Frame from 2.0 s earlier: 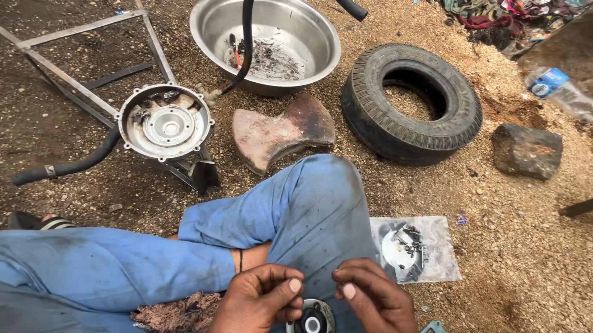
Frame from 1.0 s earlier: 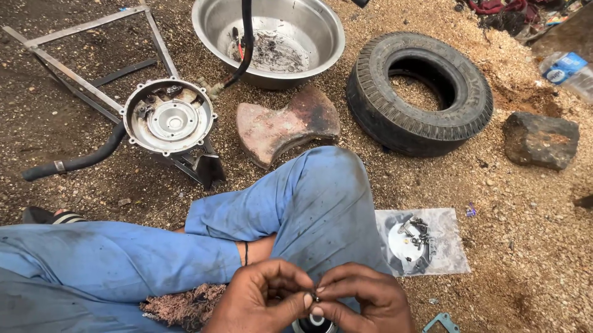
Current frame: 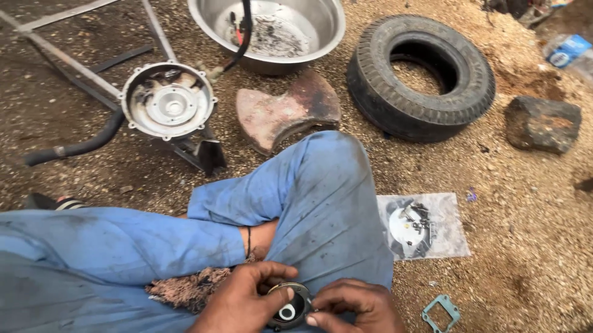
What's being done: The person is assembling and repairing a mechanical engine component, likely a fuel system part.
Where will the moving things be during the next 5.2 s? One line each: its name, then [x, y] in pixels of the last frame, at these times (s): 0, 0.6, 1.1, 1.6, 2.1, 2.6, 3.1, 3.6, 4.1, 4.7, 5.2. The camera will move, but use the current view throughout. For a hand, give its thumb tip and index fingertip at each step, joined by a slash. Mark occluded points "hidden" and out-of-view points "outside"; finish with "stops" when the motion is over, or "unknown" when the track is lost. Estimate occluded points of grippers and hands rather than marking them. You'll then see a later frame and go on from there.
round black and metal diaphragm assembly: [288, 307] [277, 270] [242, 228] [237, 222] [248, 226] [237, 221] [231, 221] [226, 217] [126, 189] [133, 195] [146, 204]
left hand: [294, 294]/[295, 274] [272, 264]/[281, 253] [242, 226]/[246, 212] [245, 229]/[247, 214] [247, 229]/[249, 217] [241, 231]/[241, 217] [237, 228]/[237, 216] [211, 217]/[209, 206] [82, 170]/[100, 171] [123, 168]/[133, 174] [125, 165]/[161, 173]
right hand: [315, 318]/[317, 309] [285, 264]/[286, 255] [247, 222]/[246, 211] [240, 217]/[241, 213] [249, 222]/[252, 212] [235, 222]/[237, 207] [234, 221]/[236, 213] [245, 178]/[260, 184] [245, 180]/[259, 164] [304, 128]/[320, 119] [216, 180]/[216, 164]

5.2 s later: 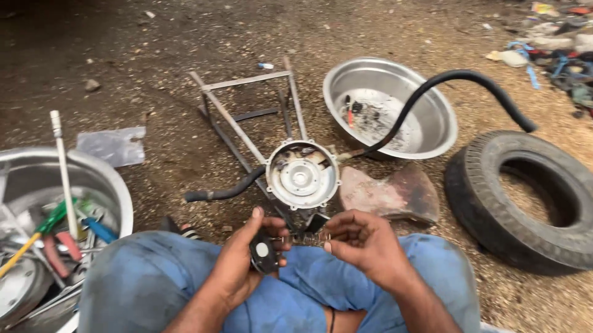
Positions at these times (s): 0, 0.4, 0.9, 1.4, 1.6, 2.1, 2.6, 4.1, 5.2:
round black and metal diaphragm assembly: [262, 252] [265, 258] [265, 253] [267, 256] stops
small coil spring: [311, 240] [304, 236] [298, 237] [283, 248] [283, 249] [277, 260] hidden [280, 261] [280, 260]
left hand: [256, 212]/[277, 225] [284, 237]/[287, 234] [259, 212]/[287, 226] [262, 213]/[292, 229] [258, 211]/[294, 231] [266, 216]/[301, 233] [259, 212]/[298, 228] [262, 214]/[302, 231] [265, 218]/[279, 216]
right hand: [327, 247]/[328, 230] [324, 243]/[321, 228] [310, 252]/[304, 235] [294, 259]/[290, 245] [294, 259]/[292, 246] [283, 272]/[277, 258] [289, 263]/[286, 244] [280, 271]/[278, 255] [279, 270]/[278, 252]

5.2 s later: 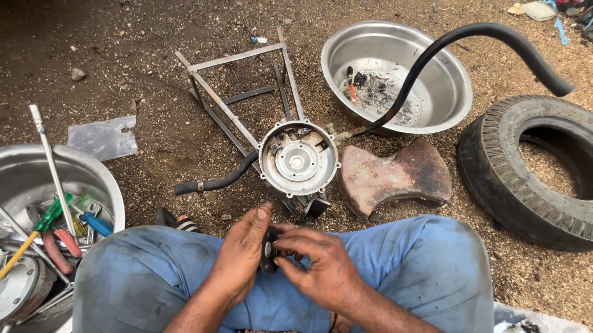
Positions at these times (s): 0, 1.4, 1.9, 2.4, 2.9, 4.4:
round black and metal diaphragm assembly: [269, 250] outside outside outside outside outside
small coil spring: [278, 253] hidden hidden outside outside outside
left hand: [260, 209]/[278, 205] outside/[123, 322] outside/[84, 299] outside/[107, 312] outside/[112, 313] outside/[119, 313]
right hand: [278, 262]/[275, 244] [174, 323]/[168, 302] outside/[141, 321] outside/[134, 332] outside/[138, 329] outside

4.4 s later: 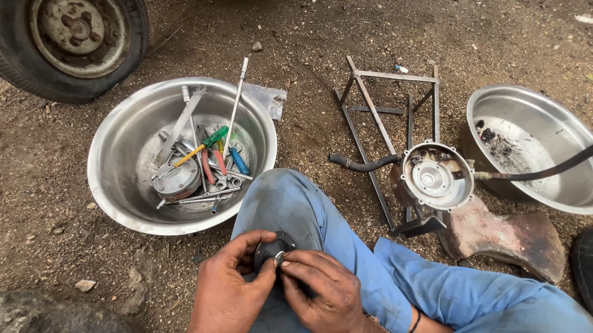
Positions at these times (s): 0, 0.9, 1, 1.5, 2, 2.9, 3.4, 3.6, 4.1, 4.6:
round black and metal diaphragm assembly: [274, 255] [274, 254] [274, 252] [315, 264] [388, 247] [523, 222] [488, 191] [466, 188] [449, 179] [450, 176]
small coil spring: [282, 259] [281, 255] [282, 254] [327, 280] [390, 247] [521, 223] [464, 186] [445, 188] [426, 183] [428, 180]
left hand: [272, 262]/[272, 232] [271, 263]/[276, 232] [272, 262]/[274, 227] [303, 270]/[300, 222] [377, 241]/[378, 218] [482, 204]/[489, 208] [415, 171]/[424, 164] [411, 173]/[422, 163] [420, 188]/[428, 159] [409, 201]/[428, 157]
right hand: [283, 276]/[285, 266] [287, 269]/[290, 254] [288, 269]/[290, 251] [352, 271]/[340, 246] [403, 256]/[406, 237] [530, 242]/[532, 203] [476, 192]/[494, 179] [457, 185]/[480, 184] [431, 184]/[459, 179] [431, 179]/[461, 176]

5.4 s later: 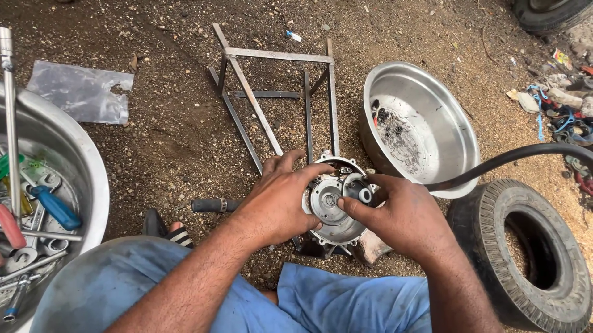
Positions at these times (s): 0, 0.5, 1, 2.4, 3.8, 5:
round black and metal diaphragm assembly: [358, 192] [340, 199] [342, 197] [349, 205] [345, 201] [343, 200]
left hand: [316, 231]/[329, 166] [328, 234]/[339, 174] [324, 223]/[340, 173] [353, 234]/[338, 176] [348, 225]/[329, 175] [334, 227]/[333, 172]
right hand: [340, 204]/[371, 184] [328, 211]/[354, 201] [326, 208]/[354, 185] [365, 196]/[356, 181] [352, 217]/[355, 186] [338, 218]/[345, 185]

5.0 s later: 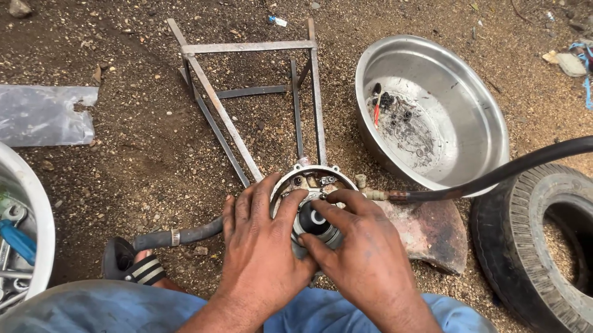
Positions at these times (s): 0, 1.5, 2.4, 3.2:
round black and metal diaphragm assembly: [314, 218] [316, 217] [336, 213] [329, 214]
left hand: [306, 250]/[302, 185] [316, 244]/[302, 188] [327, 256]/[308, 203] [327, 245]/[309, 192]
right hand: [307, 241]/[316, 200] [340, 233]/[342, 228] [366, 229]/[369, 225] [359, 237]/[360, 232]

